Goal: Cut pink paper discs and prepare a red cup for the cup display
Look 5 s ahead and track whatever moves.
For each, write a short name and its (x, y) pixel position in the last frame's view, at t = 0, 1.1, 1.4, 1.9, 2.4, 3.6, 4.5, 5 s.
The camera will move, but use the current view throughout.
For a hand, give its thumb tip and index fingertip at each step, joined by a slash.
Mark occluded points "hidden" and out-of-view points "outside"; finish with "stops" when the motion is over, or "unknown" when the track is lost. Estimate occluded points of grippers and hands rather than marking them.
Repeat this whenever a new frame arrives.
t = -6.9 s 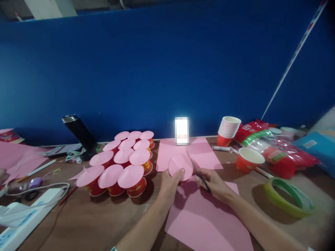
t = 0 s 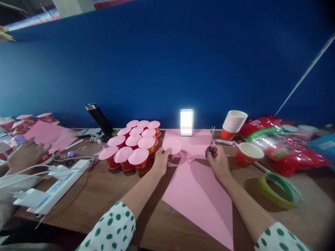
black-handled scissors: (212, 144) (203, 154) (203, 156) (199, 155) stops
right hand: (207, 151)/(210, 147) (207, 157)/(205, 154) (209, 160)/(208, 157) (199, 162)/(205, 151) (180, 162)/(186, 161) (185, 154)/(184, 156) (183, 157)/(187, 157) (186, 153)/(187, 155)

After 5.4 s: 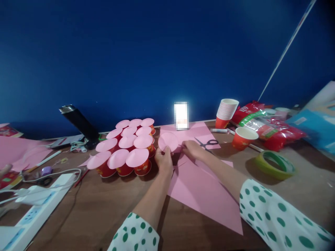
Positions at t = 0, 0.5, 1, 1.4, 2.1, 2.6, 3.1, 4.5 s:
pink paper scraps: (181, 148) (181, 147) (179, 146) (181, 144) (178, 145) (178, 146) (193, 135) hidden
right hand: (179, 150)/(181, 146) (179, 146)/(180, 144) (178, 149)/(178, 145) (179, 146)/(180, 142) (176, 149)/(176, 145) (175, 150)/(176, 145) (194, 133)/(192, 135) unknown

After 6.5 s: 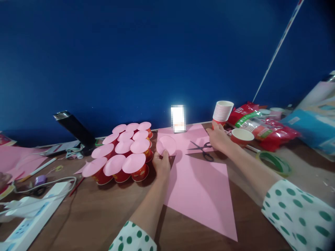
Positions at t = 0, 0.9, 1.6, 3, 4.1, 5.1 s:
pink paper disc: (166, 146) (166, 145) (170, 144) (179, 144) (184, 150) (191, 144)
pink paper scraps: (215, 134) (221, 134) stops
left hand: (167, 149)/(166, 151) (166, 149)/(166, 150) (170, 148)/(169, 149) (175, 146)/(171, 153) (183, 153)/(174, 142) (154, 147)/(168, 142)
right hand: (211, 135)/(206, 132) (197, 174)/(195, 178) (194, 158)/(190, 148) (209, 145)/(207, 147) (192, 151)/(191, 153) (196, 147)/(199, 150)

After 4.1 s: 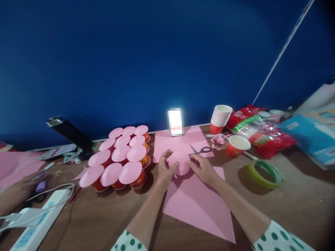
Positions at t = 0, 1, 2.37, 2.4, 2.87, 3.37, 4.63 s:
pink paper disc: (180, 162) (187, 156) (193, 135) (197, 136) stops
pink paper sheet: (199, 196) (199, 196) (199, 196) (199, 196) (202, 199) (202, 198) (193, 203)
left hand: (179, 162)/(171, 150) (151, 154)/(164, 150) (188, 174)/(189, 175) (189, 175)/(190, 175) (189, 175)/(189, 174) (187, 173)/(183, 175) (198, 186)/(195, 184)
right hand: (189, 160)/(187, 161) (193, 156)/(196, 158) (200, 137)/(199, 137) (199, 137)/(198, 137) (200, 164)/(198, 160) (201, 167)/(199, 159) (212, 177)/(208, 170)

